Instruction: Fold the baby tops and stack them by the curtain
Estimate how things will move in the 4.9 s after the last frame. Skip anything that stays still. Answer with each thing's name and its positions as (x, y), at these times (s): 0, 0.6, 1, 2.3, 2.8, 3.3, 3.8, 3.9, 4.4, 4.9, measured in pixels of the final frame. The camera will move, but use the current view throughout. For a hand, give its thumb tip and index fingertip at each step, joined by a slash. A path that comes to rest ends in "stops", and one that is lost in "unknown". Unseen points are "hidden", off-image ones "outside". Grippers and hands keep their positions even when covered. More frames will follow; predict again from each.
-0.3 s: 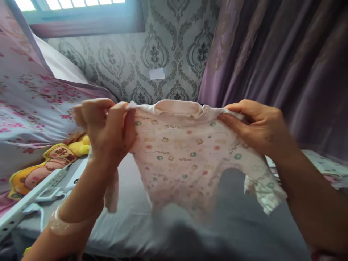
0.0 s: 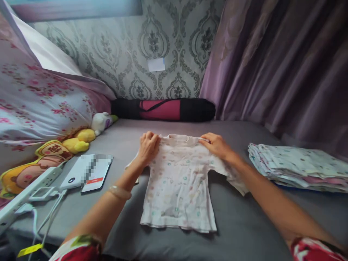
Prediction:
pale pink patterned long-sleeve baby top: (179, 180) (177, 169) (177, 161) (175, 158) (175, 156) (175, 157) (176, 158) (175, 158) (175, 158) (177, 156)
right hand: (200, 141)/(199, 140) (192, 141)/(194, 141) (191, 134)/(191, 134) (222, 151)/(225, 155) (222, 150)/(223, 152) (230, 146)/(230, 146) (219, 143)/(217, 143) (193, 141)/(195, 137) (209, 145)/(213, 142) (226, 146)/(229, 143)

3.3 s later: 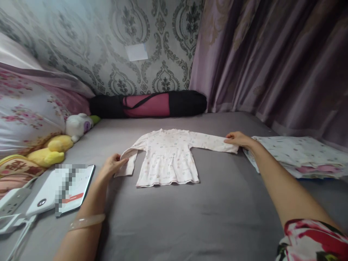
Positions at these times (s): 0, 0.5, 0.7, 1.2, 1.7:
right hand: (224, 140)/(224, 140) (213, 138)/(211, 137) (185, 139)/(188, 133) (202, 141)/(207, 137) (219, 141)/(222, 137)

